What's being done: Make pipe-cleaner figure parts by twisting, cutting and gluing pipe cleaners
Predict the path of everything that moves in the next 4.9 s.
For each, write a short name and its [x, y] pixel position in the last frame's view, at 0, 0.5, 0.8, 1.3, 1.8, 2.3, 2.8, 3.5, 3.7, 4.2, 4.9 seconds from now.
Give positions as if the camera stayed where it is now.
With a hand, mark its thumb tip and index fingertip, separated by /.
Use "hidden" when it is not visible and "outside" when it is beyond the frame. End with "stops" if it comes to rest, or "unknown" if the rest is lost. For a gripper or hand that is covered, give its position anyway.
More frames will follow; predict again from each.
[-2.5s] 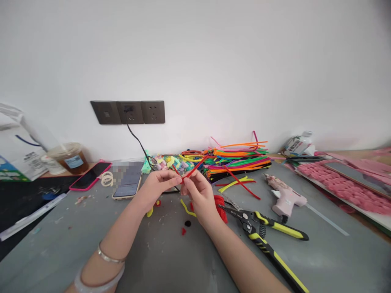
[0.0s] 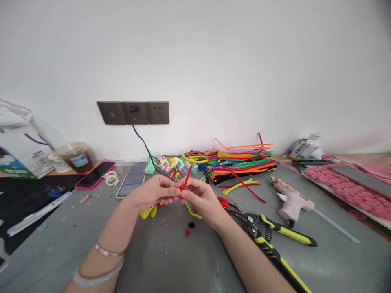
red pipe cleaner: [186, 180] [193, 176] [192, 176] [197, 176] [201, 188] [195, 189] [197, 182] [191, 177] [193, 175] stops
left hand: [185, 191]/[179, 200] [186, 187]/[185, 191] [187, 185]/[186, 192] [189, 182]/[186, 189] [191, 177]/[190, 184] [190, 176]/[188, 183] [189, 176]/[186, 185] [191, 183]/[186, 193] [192, 185]/[190, 187] [187, 181]/[188, 187] [188, 181]/[186, 185]
right hand: [181, 191]/[176, 188] [186, 182]/[184, 184] [187, 179]/[188, 185] [189, 178]/[188, 182] [194, 182]/[192, 187] [191, 182]/[190, 189] [194, 182]/[191, 184] [190, 181]/[188, 185] [192, 178]/[193, 184] stops

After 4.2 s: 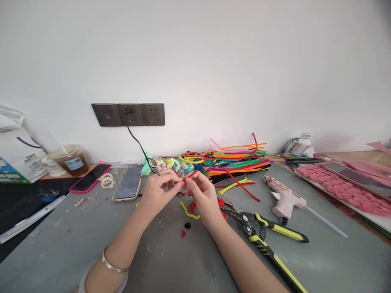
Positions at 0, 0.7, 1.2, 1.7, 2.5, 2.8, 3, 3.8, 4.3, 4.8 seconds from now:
red pipe cleaner: [189, 176] [189, 177] [186, 180] [191, 180] [188, 183] [187, 184] [185, 187] [183, 190] [184, 182] [184, 183]
left hand: [182, 182]/[183, 188] [183, 182]/[182, 186] [185, 181]/[183, 187] [187, 178]/[187, 179] [186, 177]/[182, 189] [187, 180]/[182, 192] [188, 189]/[181, 200] [186, 194]/[182, 205] [187, 187]/[182, 193] [187, 185]/[184, 194]
right hand: [187, 177]/[190, 185] [187, 177]/[188, 184] [188, 177]/[188, 181] [192, 180]/[191, 183] [189, 183]/[186, 186] [191, 183]/[186, 185] [188, 184]/[183, 185] [184, 187]/[182, 191] [186, 179]/[187, 184] [186, 179]/[186, 184]

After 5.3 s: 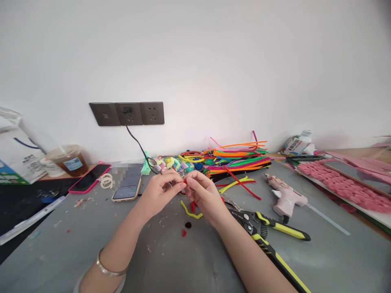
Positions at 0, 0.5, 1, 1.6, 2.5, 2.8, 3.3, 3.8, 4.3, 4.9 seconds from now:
red pipe cleaner: [185, 181] [185, 177] [185, 180] [186, 181] [191, 204] [192, 205] [191, 206] [189, 207] stops
red pipe cleaner: [175, 171] [175, 171] [175, 171] [175, 171] [175, 171] [175, 171] [175, 171] [180, 181] [186, 154] [183, 152]
left hand: [185, 183]/[186, 193] [183, 180]/[182, 187] [184, 181]/[183, 188] [186, 182]/[183, 188] [184, 196]/[191, 201] [185, 199]/[190, 203] [186, 203]/[191, 206] [181, 201]/[188, 206] [183, 179]/[180, 176] [180, 175]/[177, 178]
right hand: [188, 177]/[188, 183] [193, 177]/[190, 176] [188, 180]/[186, 180] [189, 177]/[188, 184] [220, 161]/[214, 161] [232, 181]/[231, 187] [229, 178]/[232, 184] [188, 186]/[187, 185] [183, 166]/[184, 163] [179, 165]/[175, 168]

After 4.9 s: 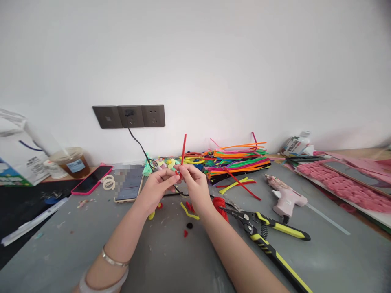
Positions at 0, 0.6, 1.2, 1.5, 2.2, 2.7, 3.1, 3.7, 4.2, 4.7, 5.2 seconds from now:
red pipe cleaner: [183, 153] [182, 156] [188, 158] [184, 164] [180, 164] [182, 165] [193, 181] [193, 182] [192, 167] [191, 164] [181, 169]
left hand: [181, 176]/[178, 179] [182, 179]/[180, 176] [181, 181]/[181, 183] [180, 185]/[177, 192] [184, 186]/[179, 191] [183, 184]/[173, 188] [178, 175]/[166, 183] [178, 171]/[175, 176] [181, 176]/[179, 181] [181, 176]/[174, 183] [181, 184]/[177, 190]
right hand: [180, 166]/[176, 169] [180, 170]/[173, 171] [181, 172]/[180, 181] [176, 179]/[173, 182] [178, 177]/[175, 180] [177, 176]/[178, 177] [178, 177]/[179, 181] [179, 177]/[178, 180] [185, 171]/[182, 177] [180, 172]/[182, 179] [177, 180]/[178, 185]

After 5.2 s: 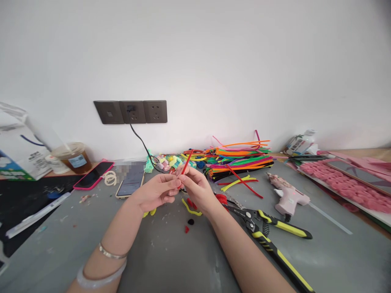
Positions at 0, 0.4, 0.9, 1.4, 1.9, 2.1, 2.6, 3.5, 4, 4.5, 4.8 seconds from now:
red pipe cleaner: [186, 165] [185, 164] [196, 166] [187, 182] [191, 177] [194, 170] [189, 164] [184, 170] [187, 171] [186, 176] [184, 176]
left hand: [184, 181]/[179, 187] [185, 181]/[183, 182] [186, 176]/[183, 177] [181, 168]/[177, 171] [181, 168]/[181, 171] [183, 170]/[182, 175] [185, 172]/[183, 177] [183, 179]/[179, 184] [184, 178]/[179, 182] [181, 169]/[179, 173] [180, 167]/[179, 170]
right hand: [180, 176]/[181, 182] [181, 175]/[182, 181] [186, 170]/[185, 172] [180, 178]/[179, 179] [183, 174]/[181, 175] [185, 172]/[183, 173] [187, 169]/[183, 173] [180, 176]/[180, 180] [183, 171]/[183, 177] [182, 174]/[182, 179] [180, 176]/[180, 176]

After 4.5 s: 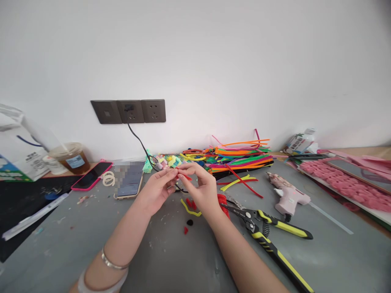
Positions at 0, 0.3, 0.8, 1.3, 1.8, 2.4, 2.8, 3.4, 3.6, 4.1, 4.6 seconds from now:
left hand: [179, 169]/[178, 173] [178, 167]/[177, 170] [180, 170]/[179, 170] [183, 172]/[181, 176] [180, 174]/[174, 189] [184, 178]/[178, 188] [185, 180]/[179, 192] [182, 173]/[180, 187] [183, 175]/[182, 186] [185, 180]/[180, 190] [182, 176]/[180, 186]
right hand: [180, 174]/[181, 179] [179, 176]/[178, 176] [183, 171]/[180, 170] [185, 169]/[185, 170] [180, 176]/[179, 178] [181, 173]/[183, 179] [183, 171]/[183, 177] [180, 172]/[182, 177] [181, 171]/[184, 178] [184, 171]/[182, 169] [184, 170]/[185, 173]

